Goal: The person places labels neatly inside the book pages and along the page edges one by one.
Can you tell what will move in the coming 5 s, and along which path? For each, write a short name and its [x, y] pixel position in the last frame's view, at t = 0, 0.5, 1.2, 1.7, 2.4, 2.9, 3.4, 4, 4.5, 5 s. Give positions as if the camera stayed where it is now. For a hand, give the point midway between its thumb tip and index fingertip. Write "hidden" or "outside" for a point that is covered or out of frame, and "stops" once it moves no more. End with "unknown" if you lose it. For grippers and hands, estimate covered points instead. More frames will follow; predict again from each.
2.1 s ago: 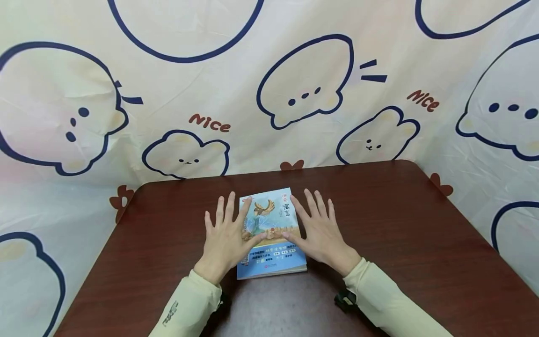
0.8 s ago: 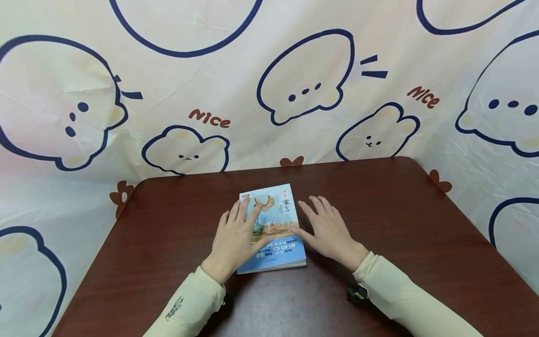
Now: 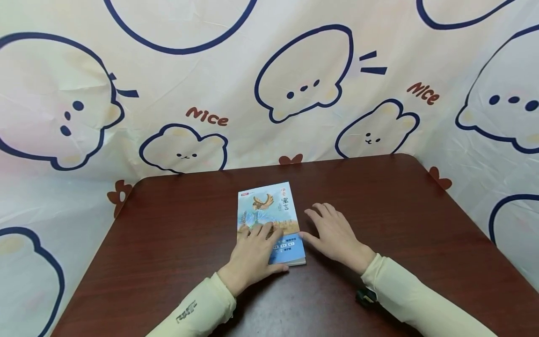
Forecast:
illustrated paperback book: [269, 226] [268, 226] [270, 227] [270, 226] [270, 227] [268, 227] [262, 226] [251, 226] [248, 227] [247, 226]
left hand: [281, 248] [280, 251] [277, 246] [277, 243] [266, 229] [243, 226] [225, 228] [209, 231] [207, 239] [205, 245]
right hand: [297, 223] [301, 227] [300, 246] stops

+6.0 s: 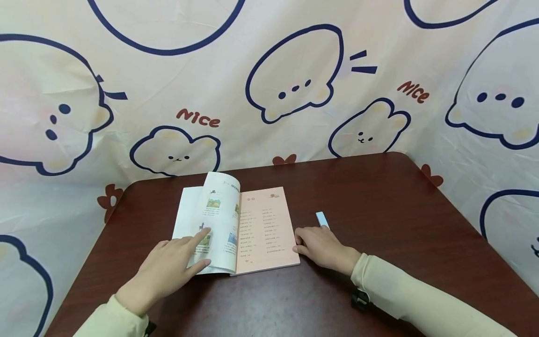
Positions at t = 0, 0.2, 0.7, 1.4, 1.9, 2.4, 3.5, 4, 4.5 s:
left hand: [205, 246] [219, 241] [221, 239] [236, 222] [237, 220] [240, 228] unknown

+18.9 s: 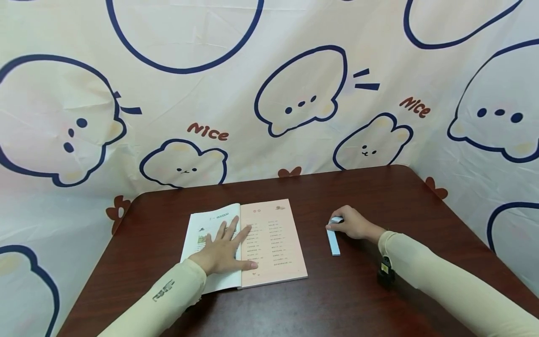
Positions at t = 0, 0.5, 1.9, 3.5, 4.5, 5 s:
single light blue sticky label: [335, 220] [337, 216] [341, 210] [328, 216] [327, 212] [325, 210]
right hand: [323, 228] [323, 223] [331, 215] [322, 217] [320, 212] [319, 211]

